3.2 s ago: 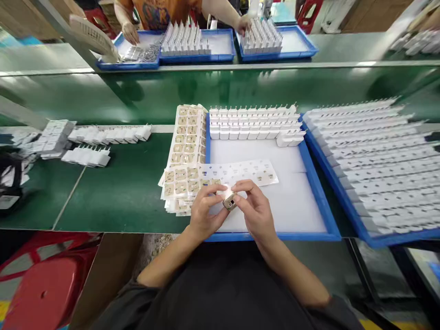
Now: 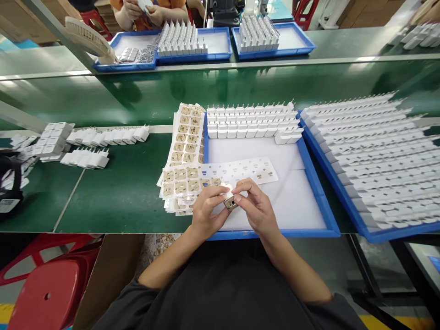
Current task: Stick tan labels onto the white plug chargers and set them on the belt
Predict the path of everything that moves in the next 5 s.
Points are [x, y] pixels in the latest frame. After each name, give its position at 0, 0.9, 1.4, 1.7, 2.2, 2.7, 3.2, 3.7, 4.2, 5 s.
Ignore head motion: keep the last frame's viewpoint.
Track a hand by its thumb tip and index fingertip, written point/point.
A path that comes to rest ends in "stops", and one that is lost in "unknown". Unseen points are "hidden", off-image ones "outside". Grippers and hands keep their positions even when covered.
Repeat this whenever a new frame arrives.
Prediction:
white plug charger: [229, 196] [197, 183] [117, 162] [108, 161] stops
white plug charger: [212, 132] [212, 132] [212, 132] [212, 132] [212, 132] [212, 132] [212, 131] [217, 149] [228, 191] [230, 196]
tan label: [231, 202] [294, 156] stops
tan label: hidden [215, 182] [215, 182] [215, 182] [219, 187] [223, 193] [229, 199] [236, 192] [229, 219] [237, 197]
left hand: [233, 203]/[227, 200] [201, 188]/[193, 175] [122, 167]/[111, 164] [117, 160]/[106, 161] [203, 188]/[204, 170] [204, 188]/[205, 171] [214, 139]/[217, 120] [218, 157]/[209, 142] [230, 204]/[225, 184] [234, 206]/[235, 185]
right hand: [236, 197]/[233, 195] [289, 175]/[288, 169] [281, 175]/[281, 172] [273, 177]/[271, 172] [205, 183]/[200, 177] [208, 180]/[207, 183] [235, 194]/[234, 198] [245, 189]/[244, 192] [236, 211]/[236, 212] [244, 191]/[246, 192]

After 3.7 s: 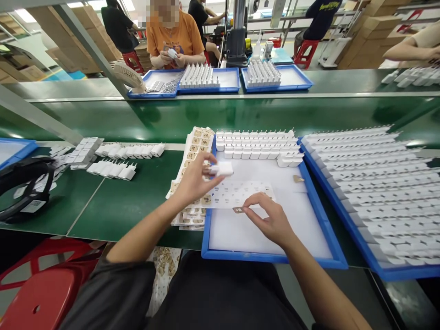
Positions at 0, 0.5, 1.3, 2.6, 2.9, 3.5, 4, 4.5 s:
white plug charger: [223, 169] [230, 209] [231, 213] stops
tan label: [238, 210] [230, 236] [239, 215] [235, 216] [232, 214] [233, 219] stops
left hand: [223, 176]/[216, 162] [231, 220]/[228, 201] [235, 224]/[237, 202] [233, 224]/[235, 204] [233, 223]/[234, 203] [233, 218]/[231, 209] stops
right hand: [246, 207]/[245, 210] [237, 227]/[237, 229] [245, 208]/[246, 209] [237, 211]/[240, 210] [234, 210]/[238, 202] [235, 208]/[232, 205] [238, 207]/[232, 205] [237, 208]/[235, 203]

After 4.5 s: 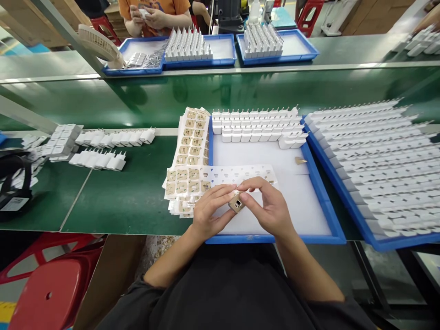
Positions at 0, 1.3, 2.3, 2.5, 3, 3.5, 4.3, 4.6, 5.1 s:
white plug charger: [236, 201] [127, 162] stops
white plug charger: [227, 137] [227, 137] [227, 137] [227, 137] [227, 137] [230, 141] [232, 195] stops
tan label: [236, 204] [282, 170] stops
tan label: hidden hidden hidden hidden [229, 203] [237, 195] [233, 227] [243, 202] [238, 199]
white label backing sheet: [221, 177] [221, 177] [210, 179] [211, 180] [222, 174] stops
left hand: [239, 207]/[237, 196] [159, 157]/[157, 153] [197, 175]/[200, 179] [199, 175]/[202, 181] [207, 149]/[207, 136] [232, 148]/[229, 139] [231, 204]/[231, 184] [235, 207]/[234, 187] [237, 208]/[236, 188]
right hand: [241, 195]/[239, 190] [238, 172]/[233, 167] [203, 178]/[197, 179] [204, 178]/[201, 181] [238, 198]/[235, 202] [246, 193]/[241, 195] [241, 219]/[240, 221] [251, 196]/[251, 196] [245, 194]/[245, 193]

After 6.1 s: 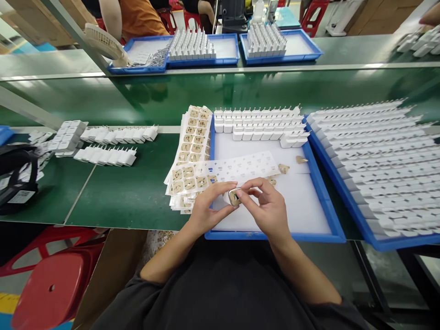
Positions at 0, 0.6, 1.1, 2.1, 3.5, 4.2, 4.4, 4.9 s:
white plug charger: [232, 196] [229, 191] [233, 196] [229, 191] [140, 156] stops
tan label: [234, 197] [231, 191] [234, 199] [239, 209] [293, 189] stops
white label backing sheet: [223, 171] [223, 171] [223, 171] [223, 171] [220, 176] [215, 178] [215, 177] [227, 164]
left hand: [237, 205]/[237, 186] [232, 202]/[230, 185] [235, 200]/[235, 193] [231, 200]/[226, 183] [205, 173]/[207, 158] [211, 180]/[215, 175] [211, 181]/[216, 177] [212, 163]/[211, 149]
right hand: [240, 190]/[241, 190] [230, 201]/[229, 183] [236, 191]/[233, 189] [246, 208]/[244, 209] [215, 166]/[215, 164] [218, 179]/[212, 178] [215, 183]/[214, 184] [242, 195]/[240, 197]

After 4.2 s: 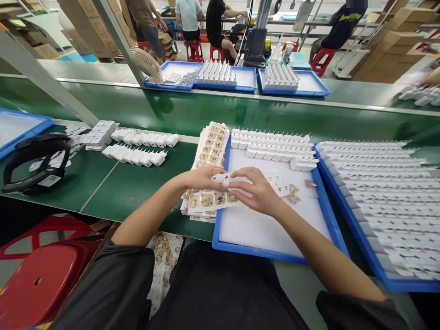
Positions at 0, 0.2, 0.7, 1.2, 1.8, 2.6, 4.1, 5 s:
white plug charger: [251, 152] [251, 152] [251, 152] [254, 152] [242, 194] [249, 205] stops
tan label: hidden hidden [249, 210] [252, 201] [259, 217] [254, 206] [252, 204] [253, 208]
white label backing sheet: [235, 188] [235, 187] [242, 178] [258, 181] stops
left hand: [227, 190]/[230, 187] [227, 191]/[231, 188] [225, 175]/[226, 162] [251, 155]/[256, 148] [242, 203]/[238, 188] [251, 217]/[252, 198] [251, 215]/[252, 196] [254, 213]/[256, 204]
right hand: [234, 189]/[229, 188] [231, 193]/[229, 195] [256, 208]/[254, 209] [261, 202]/[259, 204] [263, 211]/[264, 212] [262, 201]/[264, 201] [250, 205]/[257, 193] [255, 203]/[256, 202]

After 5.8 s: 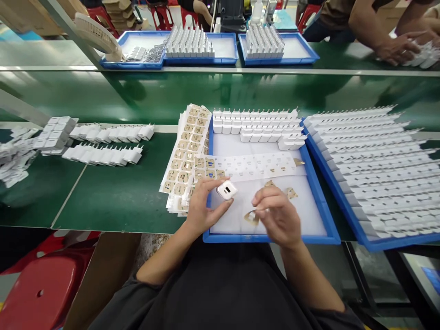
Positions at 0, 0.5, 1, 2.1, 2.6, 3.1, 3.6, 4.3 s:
white plug charger: [227, 190] [148, 152] hidden [142, 156] stops
white plug charger: [245, 137] [245, 137] [246, 133] [233, 197] [233, 197] [233, 197] [233, 197] [225, 203]
tan label: [252, 217] [290, 194] stops
tan label: [220, 173] [220, 173] [220, 173] [220, 173] [227, 181] [236, 190] [246, 200] [238, 247]
left hand: [230, 200]/[225, 186] [150, 157]/[147, 149] [158, 155]/[155, 149] [208, 179]/[209, 164] [209, 178]/[210, 165] [210, 179]/[210, 166] [218, 199]/[243, 202] [236, 216]/[229, 192]
right hand: [255, 207]/[254, 207] [280, 188]/[277, 184] [246, 135]/[242, 127] [216, 181]/[209, 172] [213, 175]/[207, 174] [212, 172]/[210, 175] [253, 195]/[251, 198] [243, 236]/[242, 239]

